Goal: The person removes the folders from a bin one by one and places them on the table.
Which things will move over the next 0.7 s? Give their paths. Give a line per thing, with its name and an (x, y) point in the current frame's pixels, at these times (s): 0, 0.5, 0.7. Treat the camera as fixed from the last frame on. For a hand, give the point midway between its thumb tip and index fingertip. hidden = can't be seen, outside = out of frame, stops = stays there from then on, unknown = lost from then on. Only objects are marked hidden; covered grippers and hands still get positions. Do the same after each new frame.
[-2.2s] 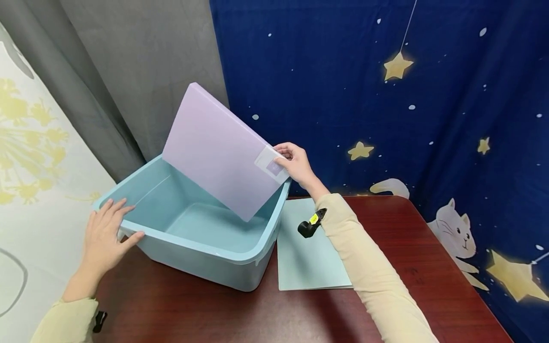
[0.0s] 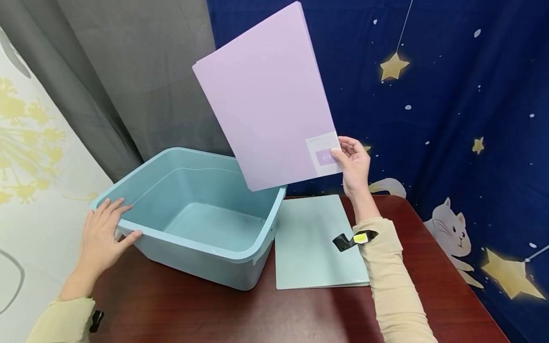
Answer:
purple folder: (270, 102) (290, 102) (299, 101)
right hand: (331, 144) (346, 147) (353, 149)

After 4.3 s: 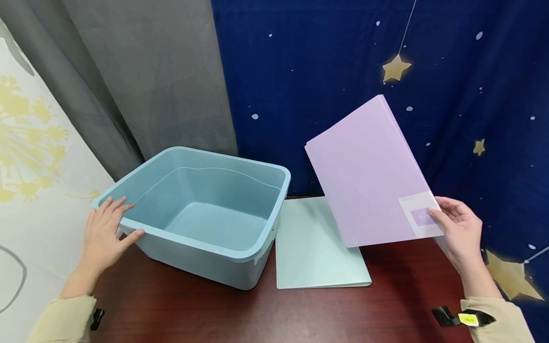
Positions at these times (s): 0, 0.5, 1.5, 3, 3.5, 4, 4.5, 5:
purple folder: (373, 179) (383, 186) (387, 200) (391, 222) (392, 228) (393, 232) (391, 237) (391, 240)
right hand: (428, 205) (437, 213) (442, 223) (442, 236) (441, 240) (442, 242) (440, 248) (440, 252)

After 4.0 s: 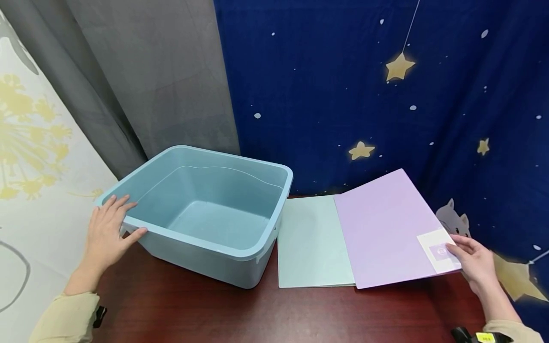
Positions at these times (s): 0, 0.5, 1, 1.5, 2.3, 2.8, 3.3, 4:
purple folder: (395, 232) (393, 237) (393, 240) stops
right hand: (445, 242) (443, 248) (443, 252) (443, 253) (439, 255) (441, 249) (435, 244) (429, 243)

